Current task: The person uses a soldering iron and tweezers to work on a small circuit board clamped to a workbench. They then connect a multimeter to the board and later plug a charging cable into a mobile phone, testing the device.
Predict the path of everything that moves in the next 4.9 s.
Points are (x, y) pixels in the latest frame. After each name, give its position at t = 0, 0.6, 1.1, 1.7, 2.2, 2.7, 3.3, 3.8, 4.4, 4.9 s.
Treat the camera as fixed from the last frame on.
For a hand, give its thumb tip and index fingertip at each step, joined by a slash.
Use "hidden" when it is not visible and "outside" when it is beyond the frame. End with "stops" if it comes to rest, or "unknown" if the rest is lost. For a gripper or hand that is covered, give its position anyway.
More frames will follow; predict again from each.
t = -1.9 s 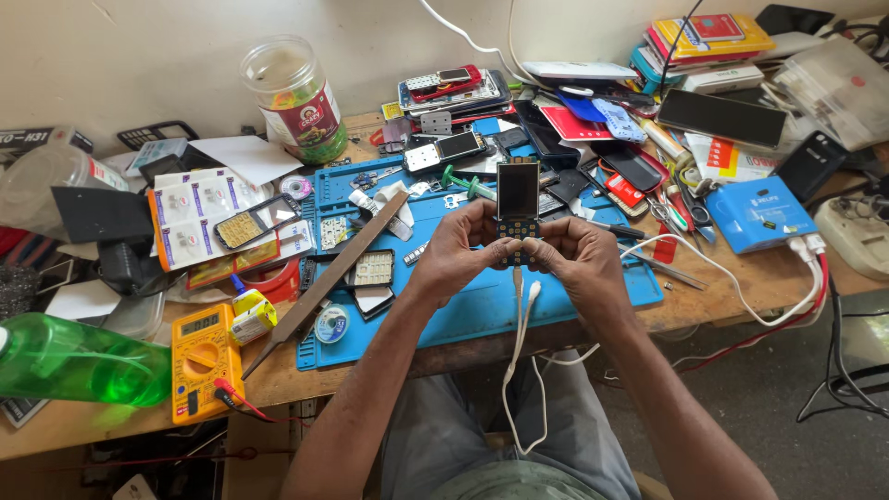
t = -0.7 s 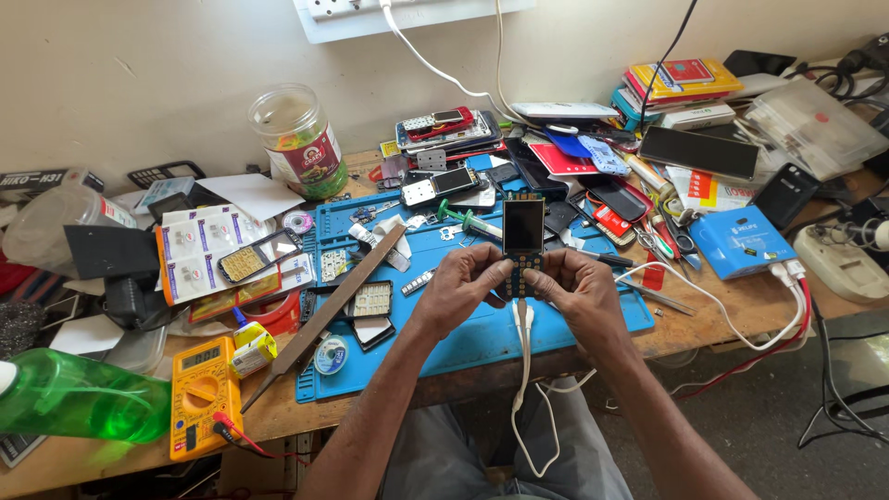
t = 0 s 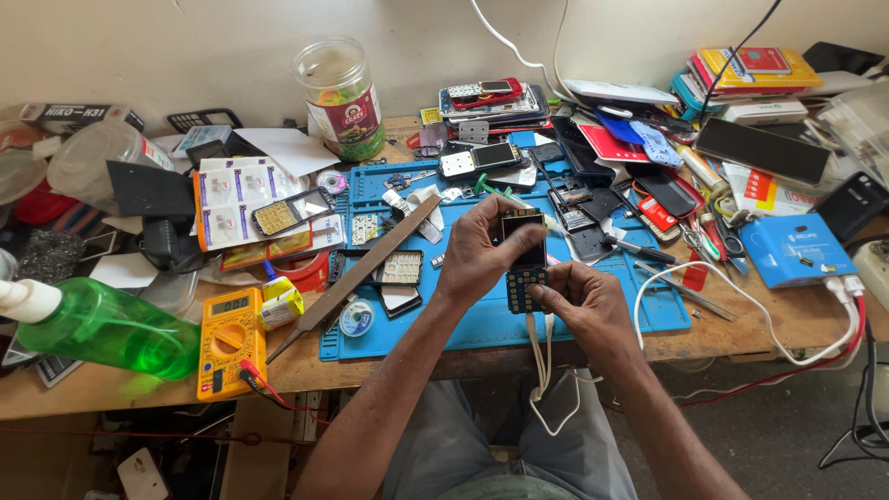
phone circuit board with screen: (525, 264) (540, 257) (543, 256) (498, 270) (490, 273) (483, 276) (393, 275) (453, 321) (505, 300) (505, 300)
white multi-head charging cable: (538, 389) (536, 390) (541, 391) (542, 402) (535, 401) (530, 399) (494, 425) (632, 219) (497, 165) (501, 182)
left hand: (535, 227)/(527, 224) (453, 206)/(462, 217) (541, 283)/(527, 254) (494, 290)/(513, 263) (486, 290)/(502, 265) (486, 296)/(499, 270) (404, 311)/(417, 265) (444, 343)/(417, 298) (474, 373)/(489, 342) (248, 376)/(220, 358)
right hand: (532, 292)/(537, 286) (549, 285)/(549, 278) (558, 283)/(553, 273) (559, 307)/(560, 276) (520, 362)/(529, 351) (508, 378)/(526, 341) (473, 456)/(551, 368) (667, 215)/(663, 199) (498, 140)/(489, 133) (470, 276)/(455, 261)

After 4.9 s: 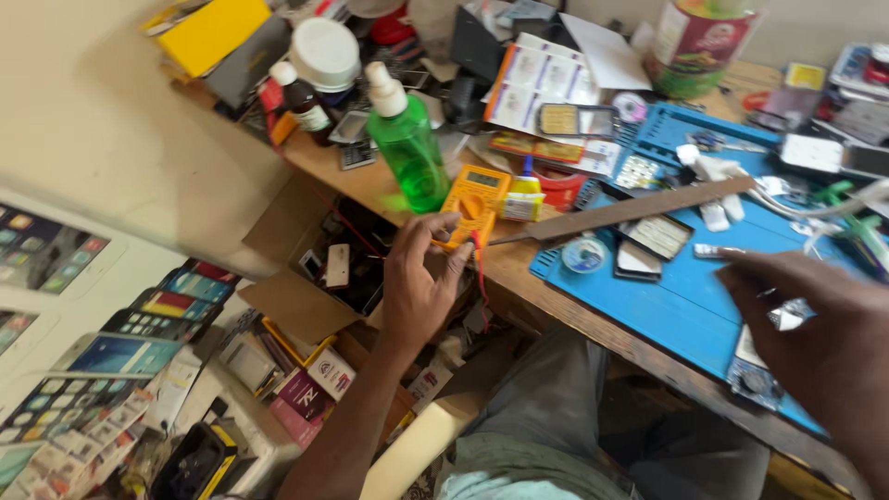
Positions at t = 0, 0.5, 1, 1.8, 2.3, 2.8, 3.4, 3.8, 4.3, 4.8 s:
red multimeter probe with lead: (482, 285) (497, 306) (483, 405) (602, 482) (623, 259) (601, 235) (732, 273) (732, 283) stops
black multimeter probe with lead: hidden hidden (531, 413) (651, 489) (883, 394) (700, 339) outside outside (882, 355) (879, 353)
left hand: (467, 249)/(456, 221) (501, 353)/(502, 347) (478, 374)/(505, 319) outside/(715, 483) (654, 286)/(664, 275) (641, 255)/(637, 240) (780, 305)/(772, 283) (774, 310)/(762, 296) stops
right hand: (733, 293)/(726, 266) (503, 315)/(503, 308) (540, 429)/(539, 422) (643, 482)/(657, 443) (832, 389)/(830, 357) (702, 360)/(717, 362) outside (844, 338)/(842, 321) (820, 342)/(821, 323) (815, 337)/(816, 319)

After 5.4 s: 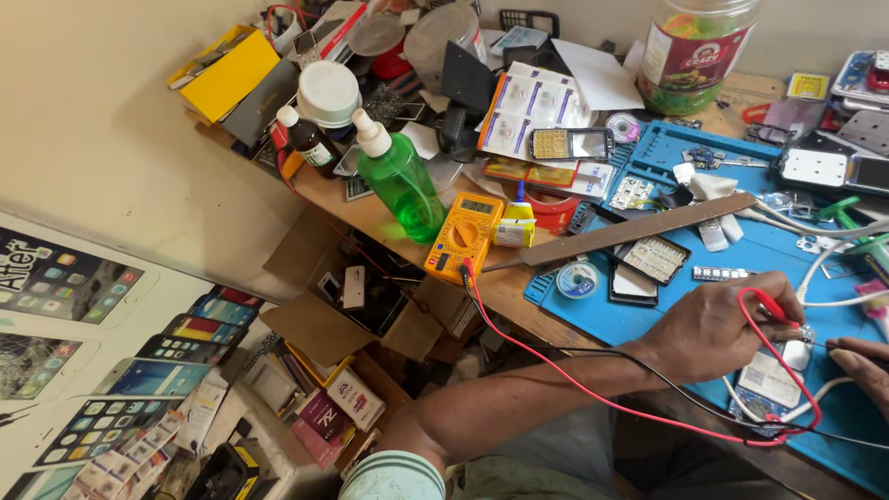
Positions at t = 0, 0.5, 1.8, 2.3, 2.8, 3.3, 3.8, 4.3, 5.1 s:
red multimeter probe with lead: (771, 306) (776, 309) (735, 335) (737, 337) (739, 340) (739, 342) (741, 342) (739, 346) (747, 345)
black multimeter probe with lead: (861, 354) (867, 360) (870, 400) (865, 402) (861, 403) (857, 400) (860, 400) (813, 358) (856, 378)
left hand: (798, 333)/(784, 320) (799, 336)/(787, 324) (773, 333)/(763, 321) (771, 336)/(763, 321) (772, 340)/(768, 324) (769, 338)/(769, 325) (772, 339)/(772, 324) (766, 340)/(771, 318) (770, 344)/(788, 314)
right hand: (825, 321)/(819, 320) (830, 334)/(823, 333) (817, 367)/(828, 339) (814, 371)/(824, 338) (809, 374)/(817, 342) (809, 372)/(816, 341) (805, 367)/(814, 335) (803, 345)/(805, 331) (822, 368)/(831, 357)

